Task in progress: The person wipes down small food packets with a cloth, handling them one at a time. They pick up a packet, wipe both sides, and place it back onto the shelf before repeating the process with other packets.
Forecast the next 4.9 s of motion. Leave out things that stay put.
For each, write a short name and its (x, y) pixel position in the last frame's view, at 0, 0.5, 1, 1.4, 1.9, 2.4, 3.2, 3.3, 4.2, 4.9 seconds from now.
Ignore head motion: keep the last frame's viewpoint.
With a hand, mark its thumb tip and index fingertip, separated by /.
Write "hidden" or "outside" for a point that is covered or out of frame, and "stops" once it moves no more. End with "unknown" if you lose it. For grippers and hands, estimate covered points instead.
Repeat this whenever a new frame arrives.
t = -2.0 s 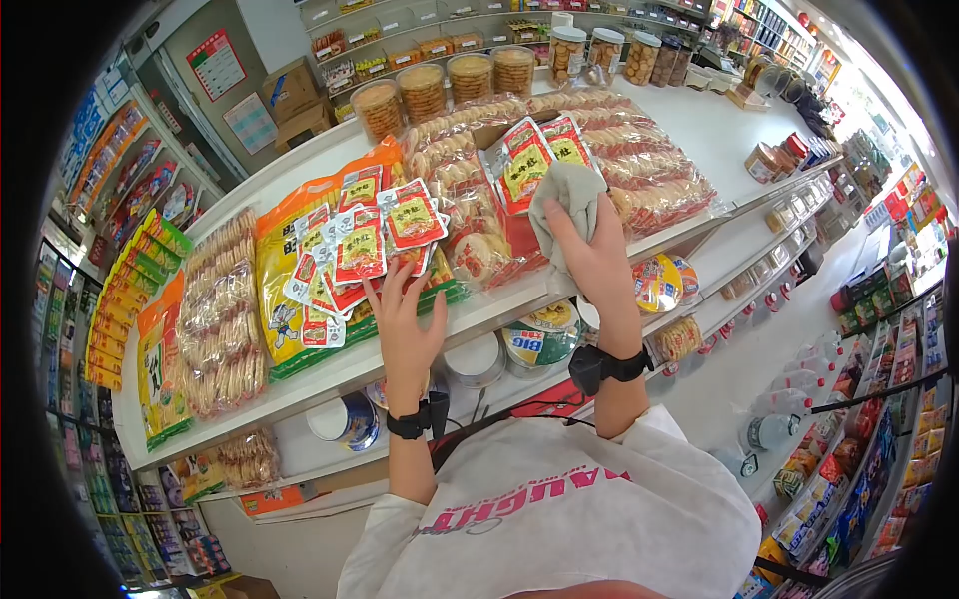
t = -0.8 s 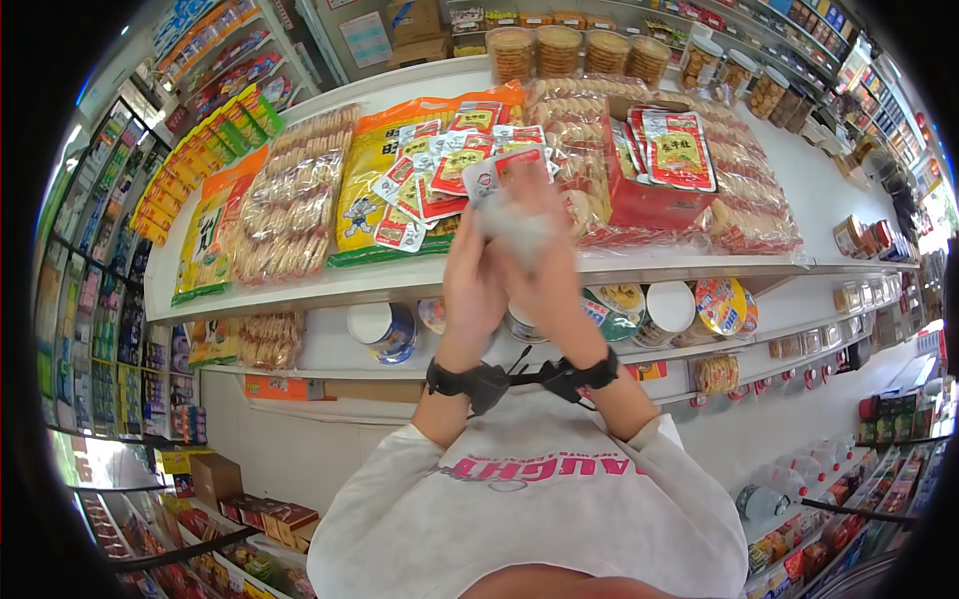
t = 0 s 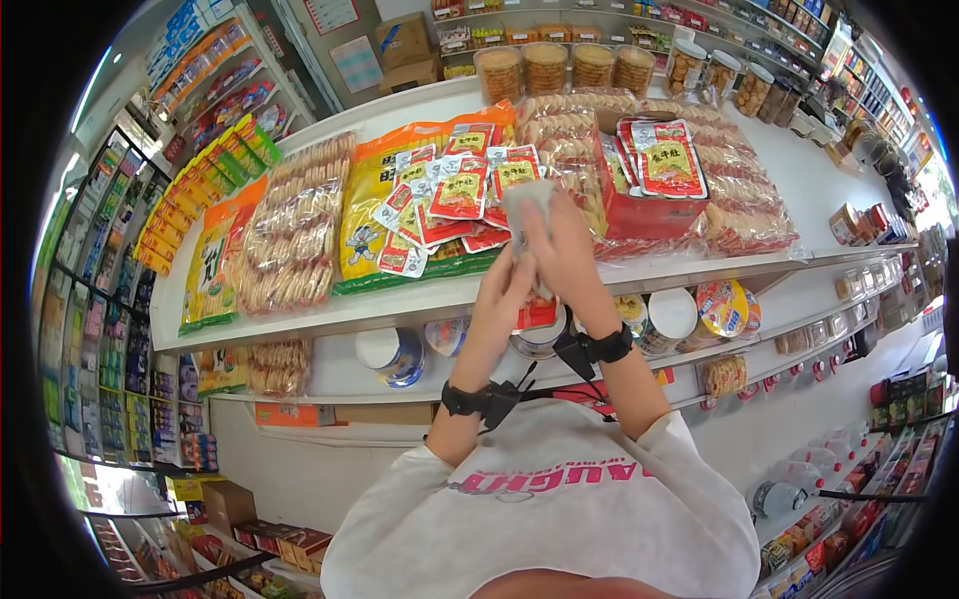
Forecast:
grey cloth: (526, 207) (486, 251) (573, 233) (493, 234) (527, 197) (541, 200) (504, 230) (519, 210) (560, 233) (568, 230)
red and yellow snack packet: (535, 307) (458, 217) (522, 222) (517, 231) (512, 243) (492, 239) (473, 219) (479, 224) (499, 211) (519, 230)
left hand: (518, 256)/(529, 238) (435, 238)/(465, 217) (497, 231)/(458, 194) (431, 247)/(494, 212) (492, 245)/(529, 224) (457, 238)/(492, 219) (473, 227)/(501, 217) (470, 231)/(498, 233) (505, 242)/(513, 238) (516, 243)/(501, 225)
right hand: (526, 212)/(529, 201) (486, 276)/(483, 231) (532, 255)/(537, 228) (498, 256)/(501, 202) (519, 216)/(520, 194) (524, 225)/(522, 211) (507, 252)/(511, 213) (516, 233)/(512, 210) (537, 245)/(535, 231) (540, 240)/(541, 232)

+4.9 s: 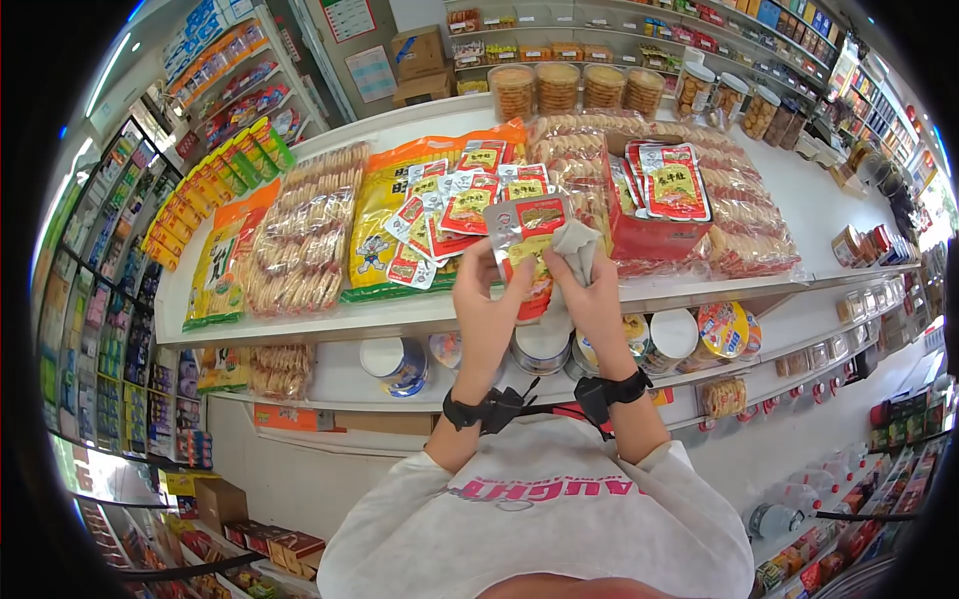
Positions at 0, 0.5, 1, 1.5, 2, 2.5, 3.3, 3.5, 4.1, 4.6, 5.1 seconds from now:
grey cloth: (575, 249) (575, 257) (568, 253) (544, 240) (567, 229) (570, 248) (557, 233) (561, 253) (550, 243) (574, 246) (516, 265)
red and yellow snack packet: (527, 247) (523, 270) (515, 252) (512, 250) (546, 281) (540, 223) (511, 249) (504, 253) (506, 254) (521, 226) (469, 224)
left hand: (525, 259)/(511, 241) (534, 269)/(532, 252) (516, 251)/(497, 228) (496, 258)/(532, 240) (550, 270)/(555, 282) (534, 256)/(529, 226) (489, 251)/(516, 249) (480, 236)/(488, 222) (479, 250)/(505, 260) (533, 259)/(511, 229) (469, 246)/(506, 232)
right hand: (547, 258)/(549, 250) (547, 259)/(549, 253) (541, 262)/(549, 249) (527, 262)/(531, 225) (571, 234)/(555, 236) (544, 269)/(544, 243) (530, 264)/(533, 245) (530, 278)/(532, 262) (526, 270)/(526, 258) (549, 262)/(557, 241) (511, 293)/(502, 260)

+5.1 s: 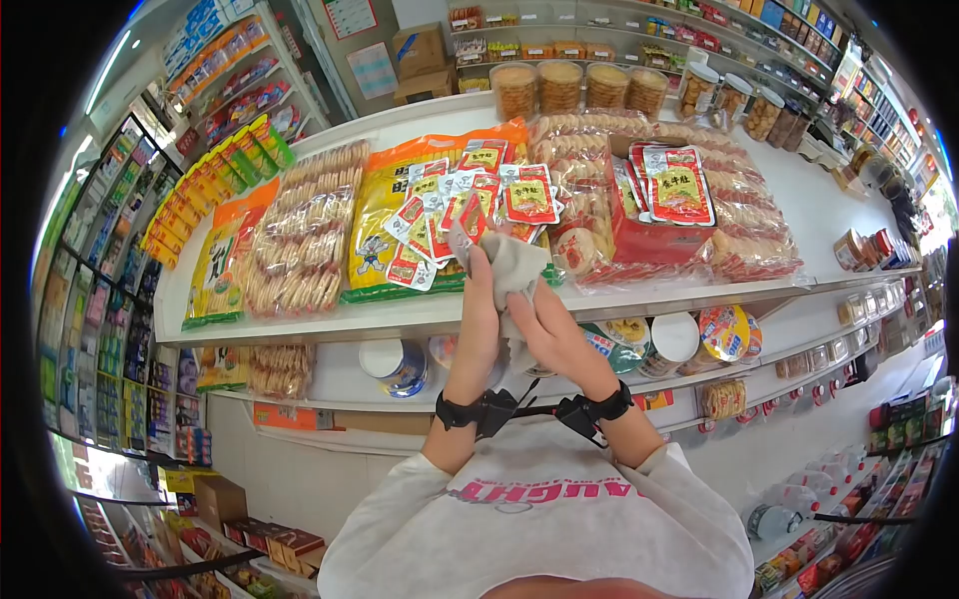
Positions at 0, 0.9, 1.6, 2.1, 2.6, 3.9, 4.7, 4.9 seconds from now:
grey cloth: (517, 270) (549, 269) (549, 267) (679, 221) (670, 227) (669, 249) (602, 268) (547, 271)
red and yellow snack packet: (469, 232) (508, 228) (523, 218) (514, 197) stops
red and yellow snack packet: (677, 186) (677, 186) (677, 186) (677, 186) (664, 179) (681, 175) (522, 261) (523, 243)
left hand: (470, 250)/(507, 235) (513, 260)/(516, 258) (506, 271)/(505, 250) (515, 273)/(517, 250) (516, 274)/(518, 259) (492, 268)/(496, 252) (513, 275)/(506, 240) (527, 287)/(526, 248)
right hand: (511, 298)/(503, 264) (542, 264)/(548, 250) (536, 273)/(545, 253) (674, 217)/(686, 204) (664, 225)/(679, 210) (674, 225)/(688, 214) (575, 269)/(601, 226) (524, 281)/(550, 220)

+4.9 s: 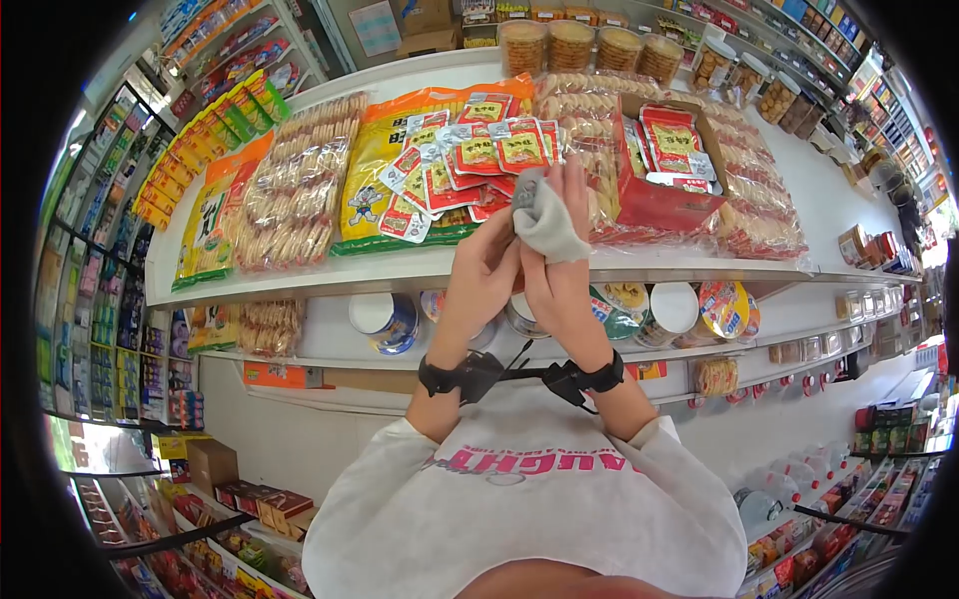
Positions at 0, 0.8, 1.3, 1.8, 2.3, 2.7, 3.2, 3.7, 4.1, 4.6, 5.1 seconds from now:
grey cloth: (550, 225) (578, 232) (577, 240) (615, 219) (581, 204) (588, 211) (583, 231) (526, 226) (526, 228) (548, 243) (512, 239)
red and yellow snack packet: (524, 195) (531, 254) (529, 234) (541, 238) (548, 211) (565, 308) (533, 220) (481, 206) (481, 195) (514, 185) (453, 200)
left hand: (527, 241)/(528, 200) (537, 245)/(532, 227) (535, 235)/(531, 214) (519, 218)/(534, 215) (547, 239)/(565, 218) (566, 246)/(576, 251) (501, 199)/(504, 185) (460, 217)/(510, 200) (472, 211)/(487, 195) (496, 212)/(483, 187) (439, 191)/(475, 183)
right hand: (524, 234)/(556, 170) (547, 237)/(549, 220) (544, 254)/(545, 234) (581, 216)/(583, 201) (559, 204)/(556, 172) (553, 214)/(541, 200) (550, 245)/(553, 218) (498, 262)/(495, 201) (497, 262)/(507, 208) (529, 247)/(548, 208) (521, 296)/(491, 245)

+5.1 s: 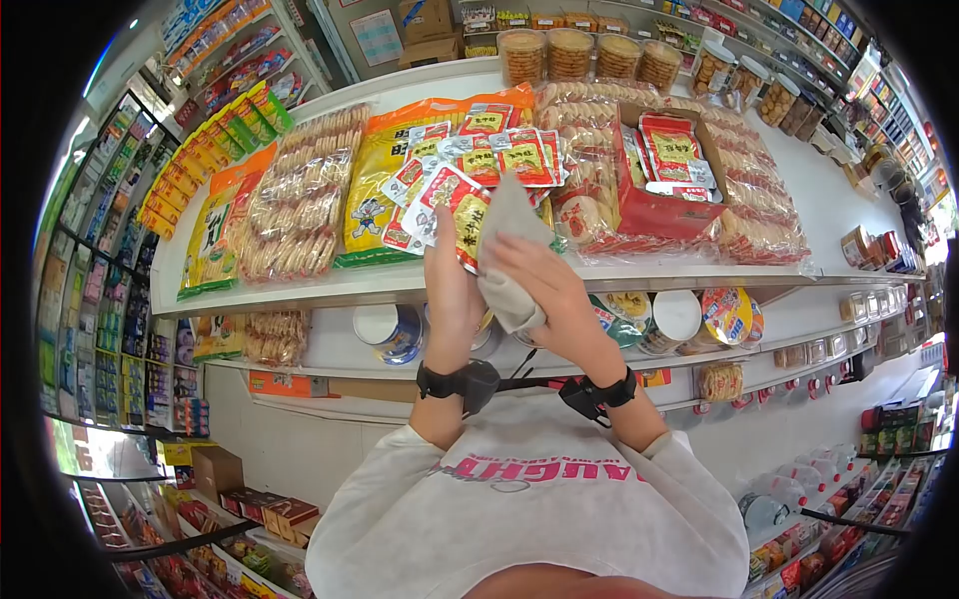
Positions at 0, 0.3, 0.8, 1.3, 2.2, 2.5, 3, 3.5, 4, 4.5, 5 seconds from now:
grey cloth: (512, 252) (517, 267) (534, 285) (581, 253) (528, 238) (517, 269) (546, 267) (574, 260) (589, 243) (619, 232) (573, 210)
red and yellow snack packet: (454, 214) (484, 214) (504, 211) (580, 202) (489, 215) (492, 218) (496, 210) (516, 237) (534, 220) (558, 238) (548, 216)
left hand: (439, 205)/(476, 196) (476, 216)/(496, 212) (487, 217)/(497, 217) (538, 267)/(538, 248) (527, 233)/(520, 207) (469, 217)/(496, 211) (497, 229)/(498, 219) (514, 229)/(506, 210) (525, 234)/(515, 209) (539, 247)/(515, 200) (556, 260)/(559, 233)
right hand: (522, 308)/(491, 258) (514, 278)/(532, 198) (540, 282)/(552, 229) (583, 251)/(596, 219) (534, 277)/(527, 209) (524, 283)/(534, 209) (566, 260)/(565, 220) (549, 275)/(562, 218) (572, 244)/(581, 216) (595, 247)/(604, 218) (566, 242)/(568, 214)

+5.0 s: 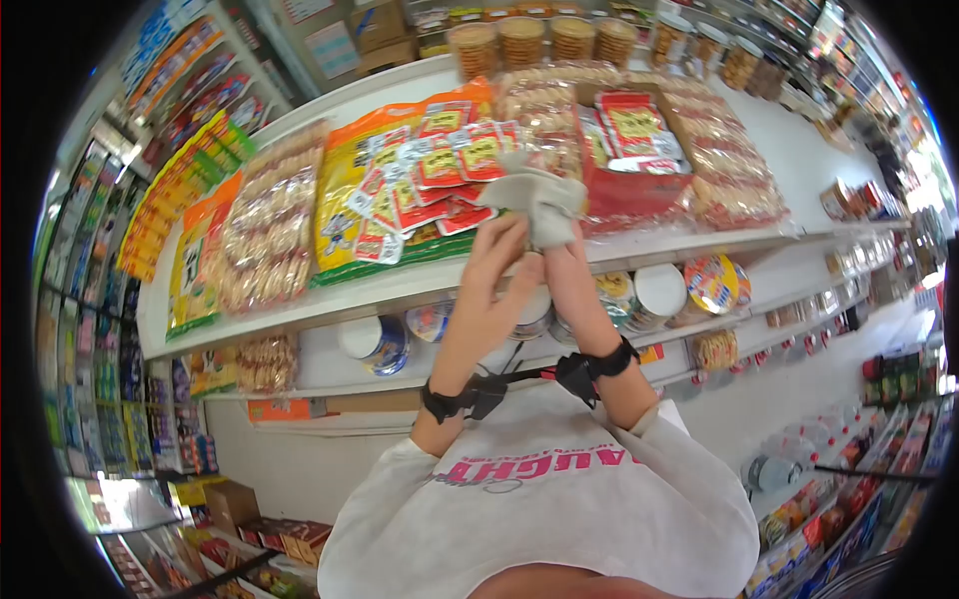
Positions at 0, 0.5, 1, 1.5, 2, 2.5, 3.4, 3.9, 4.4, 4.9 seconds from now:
grey cloth: (536, 199) (546, 216) (540, 225) (675, 183) (662, 186) (665, 188) (585, 266) (536, 239) (553, 230) (531, 258)
red and yellow snack packet: (513, 209) (502, 191) (428, 173) stops
red and yellow snack packet: (634, 124) (634, 124) (634, 124) (634, 124) (625, 125) (626, 126) (505, 252) (498, 256) (513, 244) (496, 209)
left hand: (523, 253)/(523, 225) (509, 247)/(465, 195) (470, 218)/(435, 185) (456, 220)/(431, 195) (452, 222)/(432, 197) (434, 226)/(419, 206) (519, 275)/(460, 201) (474, 232)/(478, 219) (500, 242)/(486, 222) (498, 232)/(465, 187)
right hand: (532, 233)/(533, 204) (533, 233)/(549, 197) (531, 244)/(555, 194) (670, 197)/(685, 160) (662, 198)/(670, 159) (665, 196)/(671, 162) (560, 274)/(563, 226) (518, 258)/(534, 188) (537, 235)/(546, 205) (508, 271)/(524, 205)

